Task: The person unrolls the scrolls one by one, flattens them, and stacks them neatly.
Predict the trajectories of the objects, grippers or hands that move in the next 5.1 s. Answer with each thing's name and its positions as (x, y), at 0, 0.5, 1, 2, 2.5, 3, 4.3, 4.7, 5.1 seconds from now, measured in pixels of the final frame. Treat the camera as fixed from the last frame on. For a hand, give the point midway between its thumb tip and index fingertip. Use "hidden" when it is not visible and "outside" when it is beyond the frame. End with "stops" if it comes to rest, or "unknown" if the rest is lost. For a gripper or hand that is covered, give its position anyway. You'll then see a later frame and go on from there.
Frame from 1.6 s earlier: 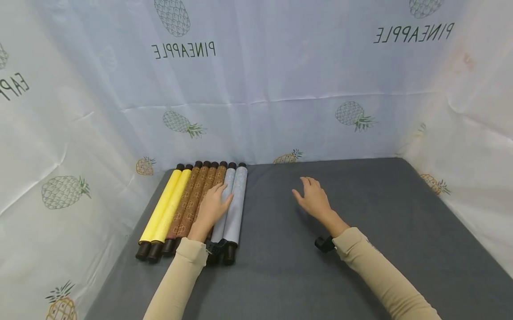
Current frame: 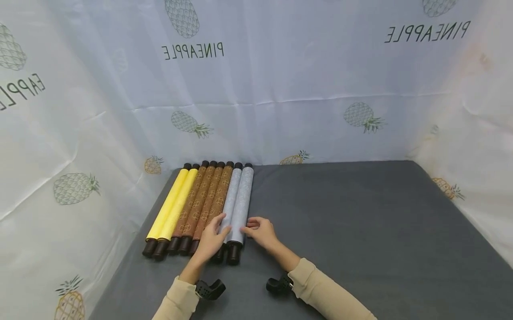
gray-blue scroll with dark end caps: (237, 204) (237, 205) (238, 205) (250, 207) (261, 207) (279, 205) stops
left hand: (226, 222) (230, 225) (230, 226) (240, 229) (253, 230) (271, 227) stops
right hand: (243, 227) (238, 230) (243, 231) (260, 233) (274, 233) (291, 232) (296, 220) stops

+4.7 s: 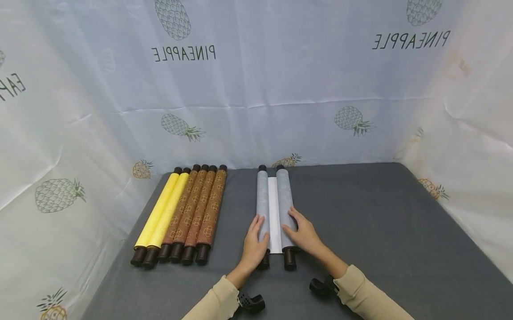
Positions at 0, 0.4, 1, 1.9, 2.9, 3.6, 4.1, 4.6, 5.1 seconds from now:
left hand: (265, 227) (266, 230) (263, 229) (259, 228) (255, 229) (251, 229) (246, 228) stops
right hand: (287, 221) (289, 223) (294, 224) (300, 222) (306, 222) (311, 221) (315, 222) stops

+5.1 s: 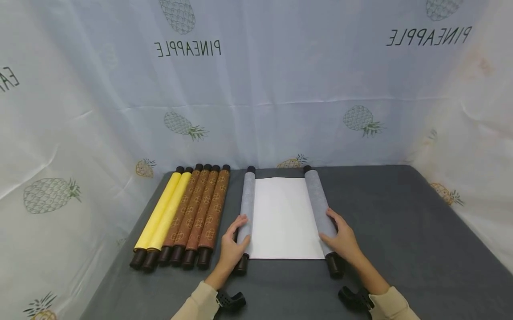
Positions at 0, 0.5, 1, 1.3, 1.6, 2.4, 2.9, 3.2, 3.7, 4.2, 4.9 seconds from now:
gray-blue scroll with dark end caps: (283, 214) (284, 214) (285, 214) (286, 215) (287, 215) (292, 215) (295, 215) stops
left hand: (248, 230) (244, 229) (245, 228) (245, 228) (244, 229) (241, 228) (240, 228) (242, 230) (241, 231) stops
right hand: (325, 226) (332, 225) (336, 225) (338, 225) (337, 224) (351, 223) (355, 222) (353, 223) (358, 223) (362, 222) (370, 221)

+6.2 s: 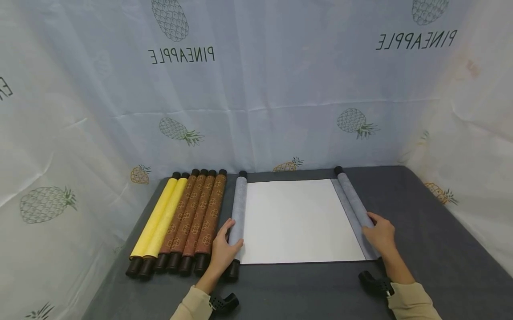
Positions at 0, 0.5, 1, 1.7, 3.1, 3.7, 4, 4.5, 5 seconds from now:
gray-blue scroll with dark end caps: (298, 217) (301, 217) (303, 218) (303, 217) (307, 217) (309, 217) (310, 216) (313, 216) (317, 216)
right hand: (372, 222) (378, 223) (381, 222) (386, 225) (398, 224) (402, 223) (404, 223) (410, 223) (417, 224)

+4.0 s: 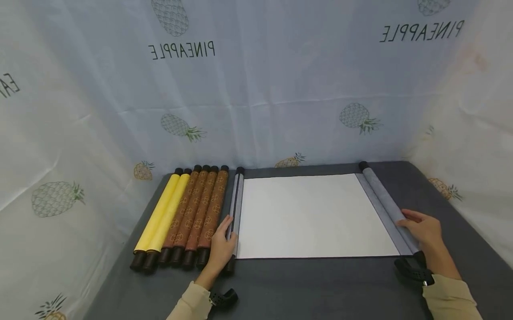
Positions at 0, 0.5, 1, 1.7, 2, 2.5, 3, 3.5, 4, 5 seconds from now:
brown scroll with gold pattern: (208, 208) (208, 208) (208, 208) (208, 208) (208, 208) (208, 208) (208, 208) (207, 207) (208, 205) (224, 194)
left hand: (231, 227) (232, 228) (233, 227) (225, 225) (209, 223) (194, 231) (196, 233) (200, 230) (202, 228) (225, 216)
right hand: (407, 219) (413, 220) (420, 221) (389, 213) (333, 219) (253, 234) (209, 245) (202, 246) (205, 237) (232, 232)

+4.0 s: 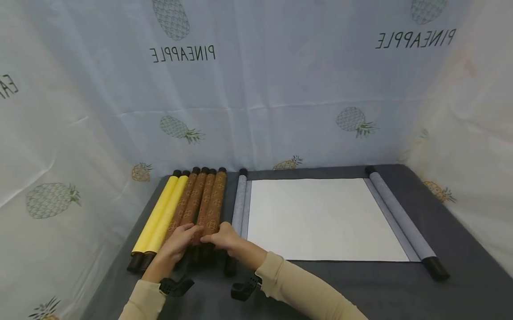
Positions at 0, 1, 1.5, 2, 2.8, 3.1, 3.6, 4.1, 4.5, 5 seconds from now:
brown scroll with gold pattern: (207, 206) (222, 195) (249, 175) (268, 175) (276, 178) stops
left hand: (200, 229) (224, 217) (252, 199) (274, 201) (278, 203) (275, 203) (271, 205) (273, 205) (268, 203) (262, 203)
right hand: (204, 239) (230, 233) (258, 222) (282, 203) (284, 204) (289, 201) (292, 198) (287, 200) (293, 197) (298, 196)

